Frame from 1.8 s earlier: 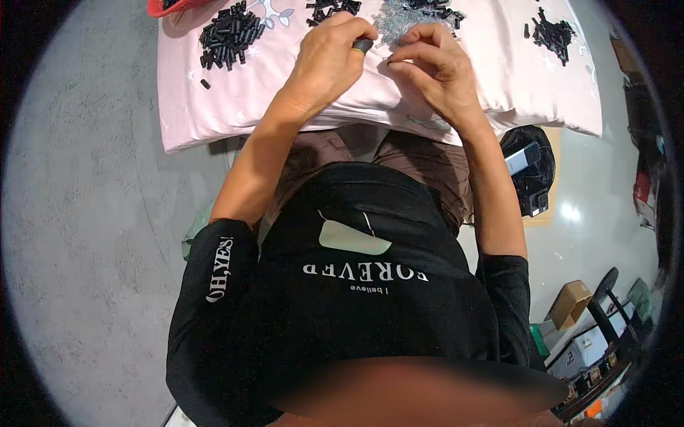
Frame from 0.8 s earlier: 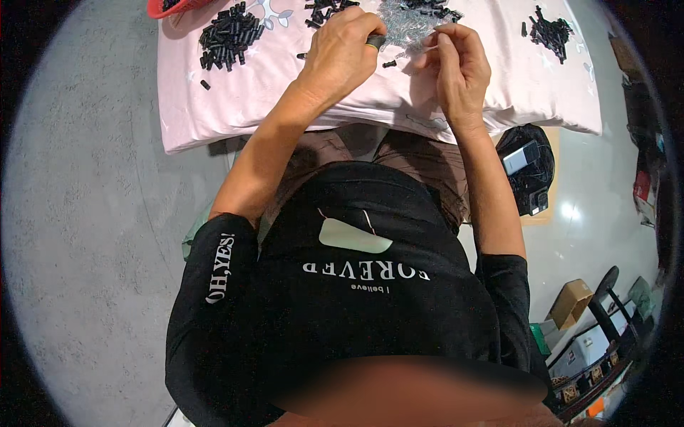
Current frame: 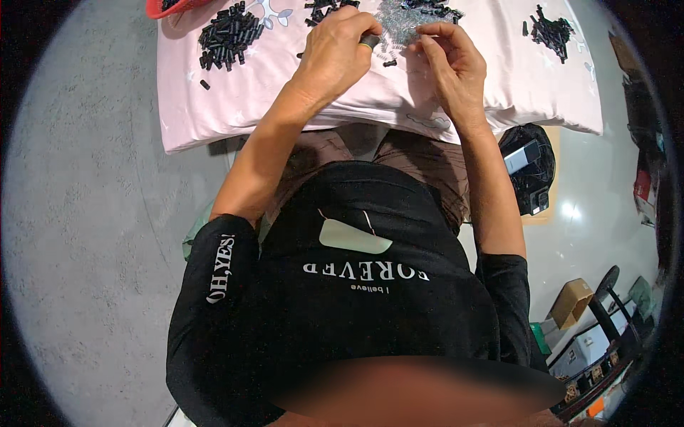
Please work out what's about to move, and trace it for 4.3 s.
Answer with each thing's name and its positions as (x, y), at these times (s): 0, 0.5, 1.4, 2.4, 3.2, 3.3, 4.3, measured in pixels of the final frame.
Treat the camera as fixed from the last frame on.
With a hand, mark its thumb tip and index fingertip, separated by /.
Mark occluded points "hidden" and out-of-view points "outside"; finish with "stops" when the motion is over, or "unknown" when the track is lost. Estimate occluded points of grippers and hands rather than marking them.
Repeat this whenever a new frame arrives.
left hand: (369, 35)/(373, 30) (358, 34)/(373, 29) (372, 35)/(381, 33) (320, 29)/(331, 21) (343, 5)/outside (344, 5)/outside (356, 7)/(364, 3)
right hand: (426, 39)/(420, 30) (422, 40)/(418, 30) (419, 42)/(416, 30) (411, 45)/(410, 40) (414, 44)/(413, 37) (415, 44)/(414, 37) (421, 42)/(417, 34)

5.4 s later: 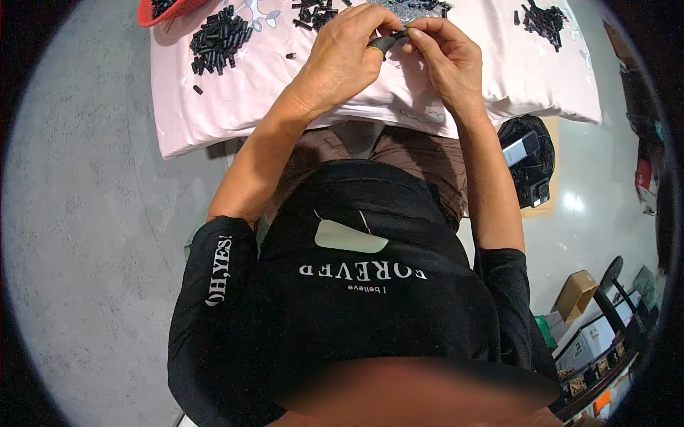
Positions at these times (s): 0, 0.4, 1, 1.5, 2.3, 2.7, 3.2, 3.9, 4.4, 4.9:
small black plastic plunger: (378, 59) (378, 59) (378, 59) (378, 59) (378, 59) hidden hidden (403, 31) stops
black plastic tube: (402, 34) (406, 35) (414, 31) (413, 24) (409, 28) (409, 29) (409, 30) stops
left hand: (376, 38)/(393, 27) (380, 42)/(397, 28) (352, 19)/(358, 9) (341, 33)/(347, 31) (343, 35)/(357, 23) (368, 56)/(385, 52) (379, 32)/(392, 21) (395, 37)/(401, 34) (395, 42)/(404, 33) (393, 43)/(402, 35)

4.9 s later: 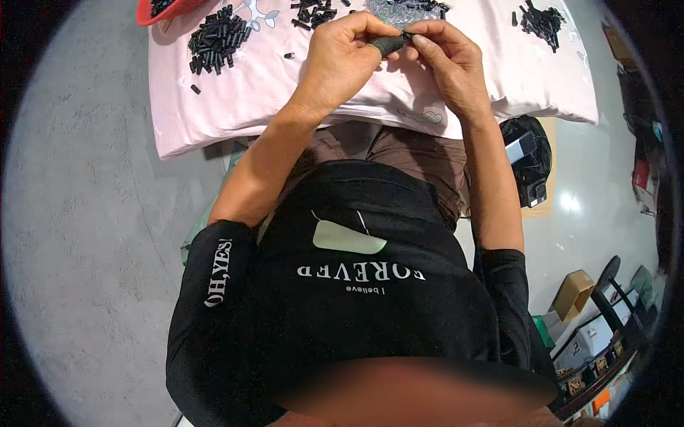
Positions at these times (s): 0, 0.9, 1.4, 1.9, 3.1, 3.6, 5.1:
black plastic tube: (407, 35) (415, 41) (415, 47) (414, 51) (408, 53) (260, 26) hidden
left hand: (392, 43)/(401, 35) (411, 49)/(410, 36) (416, 58)/(429, 32) (419, 65)/(425, 47) (410, 60)/(412, 45) (262, 37)/(259, 20) (294, 18)/(305, 7)
right hand: (416, 40)/(406, 30) (425, 40)/(420, 30) (426, 40)/(423, 19) (422, 45)/(419, 23) (417, 54)/(409, 26) (421, 41)/(408, 22) (433, 34)/(418, 21)

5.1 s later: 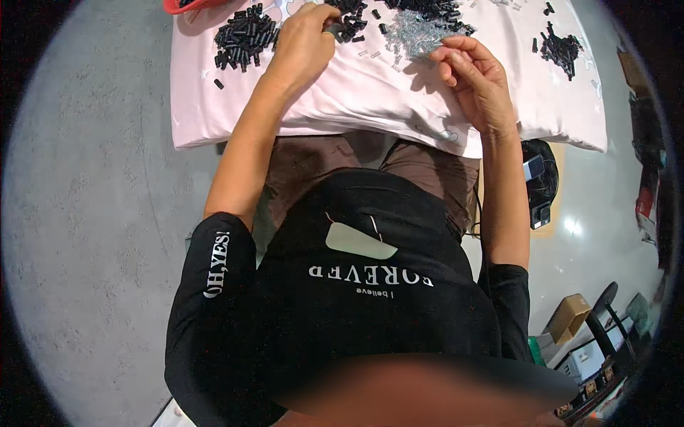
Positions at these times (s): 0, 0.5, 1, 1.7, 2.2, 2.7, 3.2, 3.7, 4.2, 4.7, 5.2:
black plastic tube: hidden hidden hidden (386, 15) (427, 50) (434, 53) (436, 53) (439, 56) (440, 50) stops
left hand: (324, 25)/(336, 14) (337, 10)/outside (336, 5)/outside (371, 18)/(381, 9) (410, 55)/(423, 40) (412, 59)/(427, 46) (421, 66)/(429, 58) (404, 37)/(414, 32) (372, 57)/(397, 49) (375, 62)/(395, 59) (400, 49)/(411, 40)
right hand: (457, 55)/(444, 41) (459, 53)/(445, 39) (462, 52)/(446, 39) (450, 52)/(438, 40) (439, 56)/(430, 41) (443, 60)/(437, 44) (445, 60)/(442, 36) (444, 60)/(437, 43) (450, 54)/(444, 44) stops

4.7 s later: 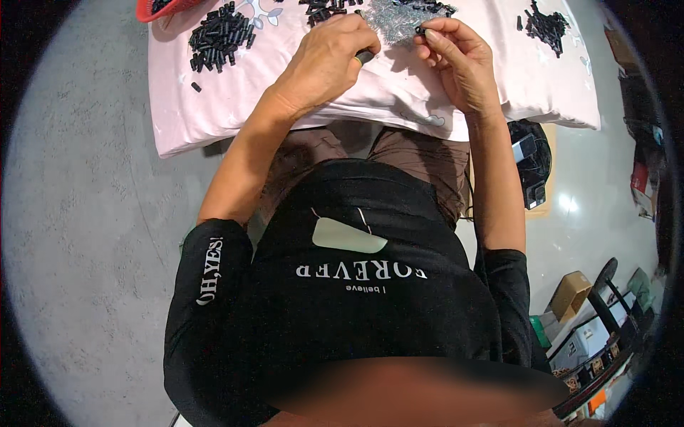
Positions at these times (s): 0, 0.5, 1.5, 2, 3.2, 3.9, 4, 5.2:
left hand: (353, 50)/(373, 46) (377, 35)/(388, 25) (326, 26)/(345, 14) (345, 11)/(356, 9) (333, 23)/(340, 20) (370, 22)/(380, 15) (376, 24)/(386, 16) (322, 46)/(338, 38)

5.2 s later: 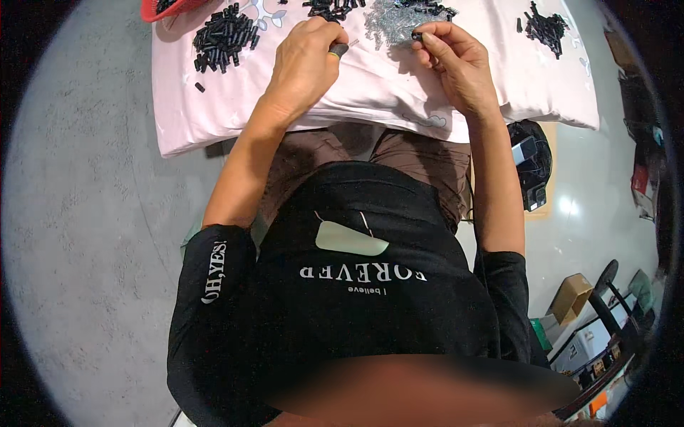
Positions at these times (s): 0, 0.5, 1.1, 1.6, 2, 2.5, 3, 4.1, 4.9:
small black plastic plunger: hidden hidden hidden hidden hidden hidden (395, 37) (412, 46) (419, 46)
left hand: (325, 48)/(341, 40) (391, 36)/(396, 28) (382, 45)/(402, 34) (338, 54)/(349, 41) (308, 41)/(324, 30) (331, 33)/(338, 27) (388, 40)/(388, 32) (385, 55)/(403, 47) (401, 53)/(413, 46)

